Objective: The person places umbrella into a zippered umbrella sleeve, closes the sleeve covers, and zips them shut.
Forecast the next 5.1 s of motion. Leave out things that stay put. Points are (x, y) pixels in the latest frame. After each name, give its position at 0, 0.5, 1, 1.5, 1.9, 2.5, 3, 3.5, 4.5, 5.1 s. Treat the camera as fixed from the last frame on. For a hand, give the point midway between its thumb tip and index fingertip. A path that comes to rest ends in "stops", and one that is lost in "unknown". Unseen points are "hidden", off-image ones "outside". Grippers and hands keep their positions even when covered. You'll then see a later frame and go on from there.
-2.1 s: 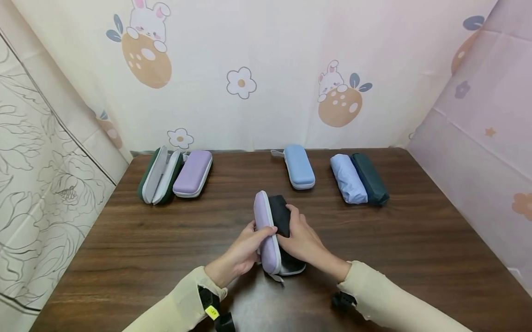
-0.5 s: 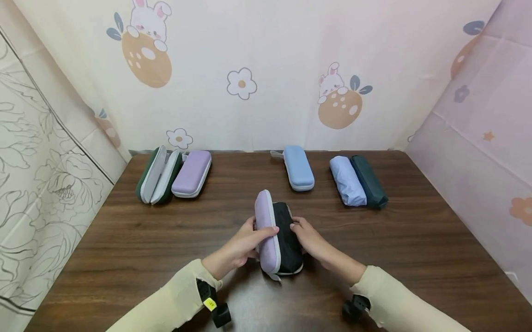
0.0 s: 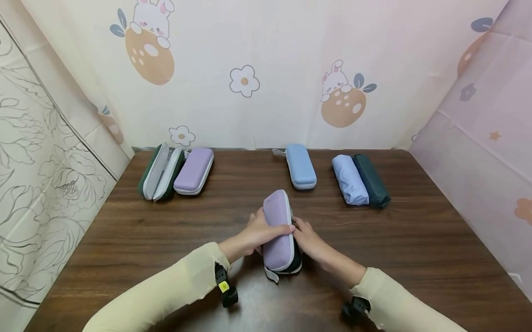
left hand: (286, 218) (287, 214) (282, 219) (279, 221) (284, 227) (282, 233) (282, 233) (282, 232) (283, 235) (284, 236)
right hand: (297, 223) (293, 229) (297, 229) (296, 229) (297, 228) (276, 207) (266, 215) (264, 214) (275, 193) (291, 194)

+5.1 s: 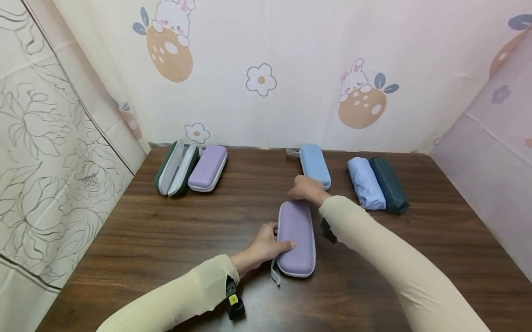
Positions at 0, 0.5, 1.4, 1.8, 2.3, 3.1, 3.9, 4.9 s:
right hand: (305, 195) (321, 206) (330, 239) (330, 263) (323, 291) (299, 292) (295, 271) (314, 251)

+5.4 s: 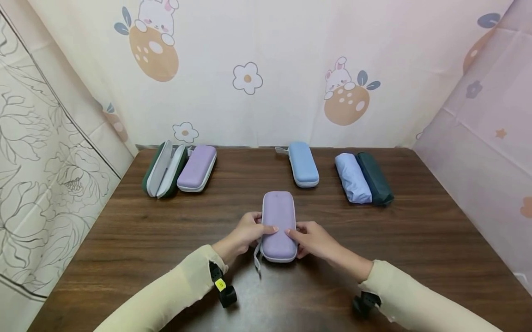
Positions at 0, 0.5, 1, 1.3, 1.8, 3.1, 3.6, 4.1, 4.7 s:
lilac zippered umbrella case: (279, 226) (272, 186) (269, 161) (268, 157) (268, 160) stops
left hand: (282, 224) (276, 184) (272, 160) (270, 157) (270, 159) (272, 160) (239, 151) (205, 158) (207, 164)
right hand: (294, 231) (288, 190) (285, 164) (283, 160) (285, 162) (287, 167) (311, 153) (380, 154) (385, 171)

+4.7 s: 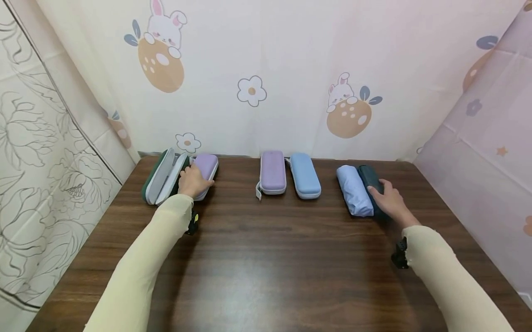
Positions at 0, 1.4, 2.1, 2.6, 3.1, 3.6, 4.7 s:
lilac zippered umbrella case: (200, 176) (217, 192) (246, 229) (274, 249) stops
dark green folded umbrella: (375, 191) (375, 191) (374, 191) (374, 191) (374, 191) (375, 191) (375, 202)
left hand: (210, 173) (218, 181) (242, 214) (271, 233) stops

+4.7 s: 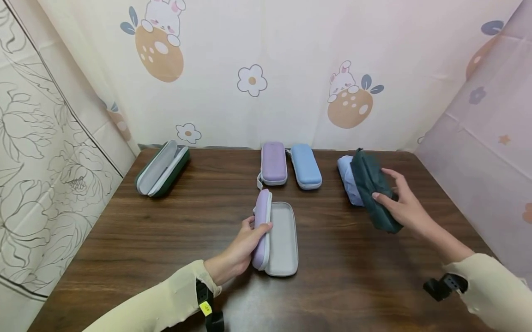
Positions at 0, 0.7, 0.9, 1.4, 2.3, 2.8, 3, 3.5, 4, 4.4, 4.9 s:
lilac zippered umbrella case: (275, 235) (281, 231) (279, 231) (281, 230) (284, 225) stops
dark green folded umbrella: (376, 191) (319, 232) (307, 238) (302, 237) (298, 230) (298, 230) (298, 229) (296, 230) stops
left hand: (271, 221) (278, 219) (280, 218) (283, 218) stops
right hand: (390, 180) (327, 218) (312, 225) (300, 225) (293, 218) (295, 221) (304, 222) (297, 245) (302, 249) (298, 250) (297, 247)

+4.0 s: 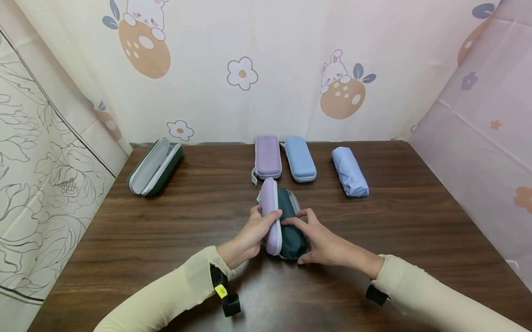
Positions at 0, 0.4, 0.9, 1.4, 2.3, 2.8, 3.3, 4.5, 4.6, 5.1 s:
lilac zippered umbrella case: (277, 219) (276, 220) (276, 219) (281, 220) (285, 223) (288, 223) (284, 224) (281, 227) (281, 226) (278, 223)
left hand: (279, 209) (278, 211) (277, 209) (283, 214) (285, 227) (288, 223) (296, 224) (293, 226) (292, 226) (290, 222)
right hand: (297, 242) (293, 244) (292, 241) (297, 235) (306, 230) (307, 230) (305, 229) (292, 188) (290, 188) (293, 183)

